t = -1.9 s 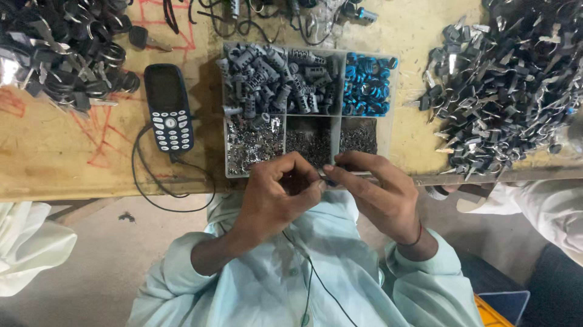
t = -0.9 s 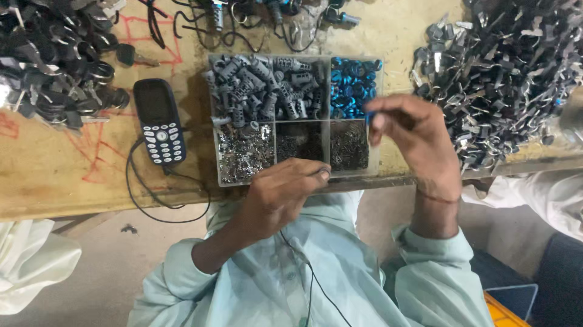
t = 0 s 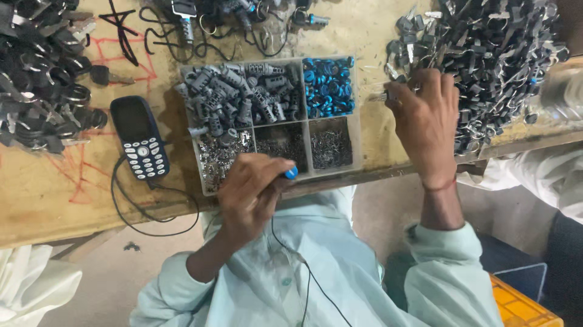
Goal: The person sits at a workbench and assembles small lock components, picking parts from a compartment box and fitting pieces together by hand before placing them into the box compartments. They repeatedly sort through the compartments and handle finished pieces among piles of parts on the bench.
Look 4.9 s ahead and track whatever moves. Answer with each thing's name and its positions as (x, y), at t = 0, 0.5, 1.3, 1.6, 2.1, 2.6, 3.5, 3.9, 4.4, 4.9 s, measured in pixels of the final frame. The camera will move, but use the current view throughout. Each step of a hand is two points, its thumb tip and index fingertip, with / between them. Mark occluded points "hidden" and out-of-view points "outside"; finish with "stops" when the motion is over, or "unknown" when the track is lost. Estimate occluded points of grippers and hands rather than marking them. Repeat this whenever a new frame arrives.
grey lock cylinder: (283, 175) (316, 146) (374, 94) stops
blue lock cap: (291, 172) (321, 147) (375, 104) stops
pair of black-headed keys on a ring: (394, 94) (320, 178) (377, 121) stops
small silver metal lock plate: hidden hidden hidden hidden (232, 172) (298, 180) (292, 178) (297, 180) (307, 183) (294, 199)
left hand: (285, 176)/(286, 163) (293, 190)/(297, 173) (239, 171)/(234, 173) (237, 172)/(231, 169) (231, 174)/(225, 168) (290, 186)/(293, 177) (289, 177)/(288, 171) (294, 182)/(293, 176) (300, 187)/(302, 178) (292, 207)/(293, 199)
right hand: (395, 110)/(392, 97) (331, 183)/(323, 169) (299, 166)/(297, 156) (282, 171)/(285, 160) (300, 164)/(298, 160) (310, 179)/(305, 182) (329, 154)/(332, 144) (340, 150)/(344, 144) (315, 189)/(317, 180) (306, 204)/(302, 192)

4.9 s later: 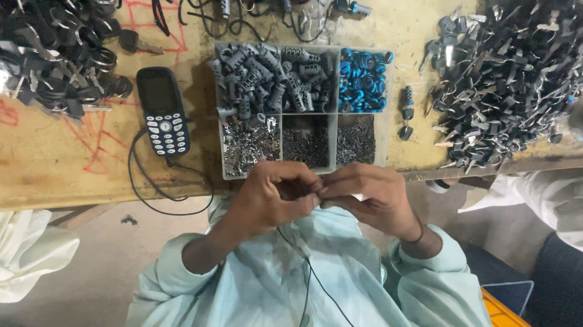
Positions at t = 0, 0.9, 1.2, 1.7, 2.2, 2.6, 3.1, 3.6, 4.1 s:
grey lock cylinder: hidden hidden hidden hidden (322, 160) (324, 169) (320, 165) (320, 177) (332, 177)
blue lock cap: hidden hidden hidden hidden hidden hidden hidden (394, 79) (344, 180)
small silver metal lock plate: (320, 193) (308, 165) (306, 158) (310, 163) (315, 172) (318, 173) hidden hidden hidden
left hand: (317, 201)/(318, 193) (301, 166)/(307, 162) (301, 159)/(304, 157) (303, 163)/(306, 163) (307, 176)/(310, 172) (314, 177)/(309, 174) (314, 176)/(312, 165) (320, 179)/(322, 171) (319, 190)/(330, 178)
right hand: (331, 200)/(331, 187) (334, 116)/(336, 113) (333, 103)/(328, 88) (300, 93)/(307, 78) (326, 164)/(330, 154) (342, 164)/(327, 158) (330, 167)/(326, 155) (392, 82)/(390, 76) (352, 188)/(347, 172)

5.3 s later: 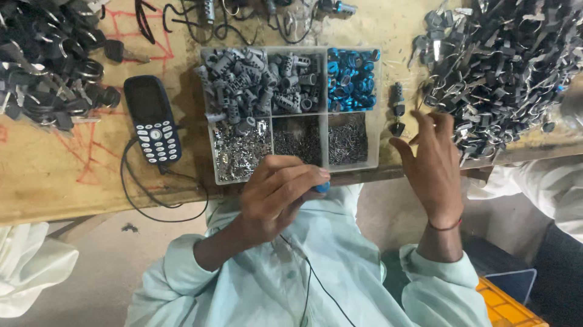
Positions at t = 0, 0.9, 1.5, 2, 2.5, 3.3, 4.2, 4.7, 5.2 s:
grey lock cylinder: (398, 90) (325, 140) hidden hidden hidden hidden hidden hidden hidden
blue lock cap: (398, 101) (326, 153) hidden hidden hidden hidden hidden hidden hidden
pair of black-headed keys on a ring: (398, 119) (329, 171) hidden hidden hidden hidden hidden hidden hidden
small silver metal lock plate: hidden hidden hidden (253, 167) (296, 167) (313, 166) (302, 167) (304, 163) (302, 172)
left hand: (322, 189)/(323, 174) (315, 185)/(317, 170) (257, 166)/(248, 163) (251, 166)/(243, 166) (291, 169)/(295, 163) (301, 175)/(304, 162) (288, 172)/(294, 162) (290, 172)/(295, 159) (297, 178)/(296, 168)
right hand: (395, 146)/(406, 126) (324, 185)/(346, 171) (325, 155)/(334, 105) (310, 161)/(307, 150) (312, 154)/(312, 149) (318, 164)/(309, 165) (310, 161)/(306, 158) (310, 165)/(305, 160) (311, 171)/(308, 159)

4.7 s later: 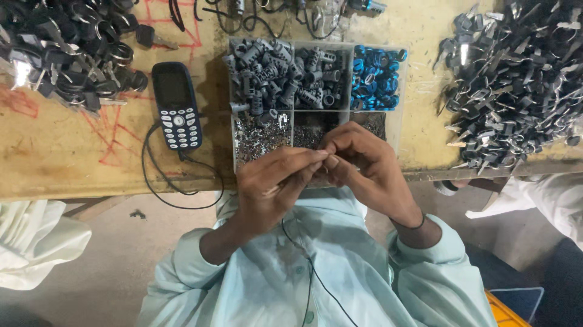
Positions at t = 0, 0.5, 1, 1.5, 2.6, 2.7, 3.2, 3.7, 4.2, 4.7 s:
grey lock cylinder: hidden hidden hidden hidden (334, 76) (359, 98) (331, 162) (331, 175) (327, 177) (336, 169)
small silver metal lock plate: (326, 157) (324, 166) (326, 167) (339, 186) (320, 180) (317, 174) (323, 167) hidden hidden hidden
left hand: (312, 165)/(319, 152) (318, 172)/(318, 161) (322, 169)/(320, 162) (334, 187)/(337, 180) (315, 180)/(319, 179) (308, 175)/(312, 172) (319, 171)/(315, 169) (323, 183)/(316, 181) (327, 177)/(328, 166) (323, 188)/(337, 174)
right hand: (331, 160)/(327, 155) (333, 165)/(331, 153) (378, 146)/(379, 140) (348, 196)/(353, 181) (330, 78)/(337, 59) (342, 104)/(344, 87) (347, 157)/(333, 147) (347, 171)/(332, 165) (364, 143)/(357, 132) (357, 170)/(350, 164)

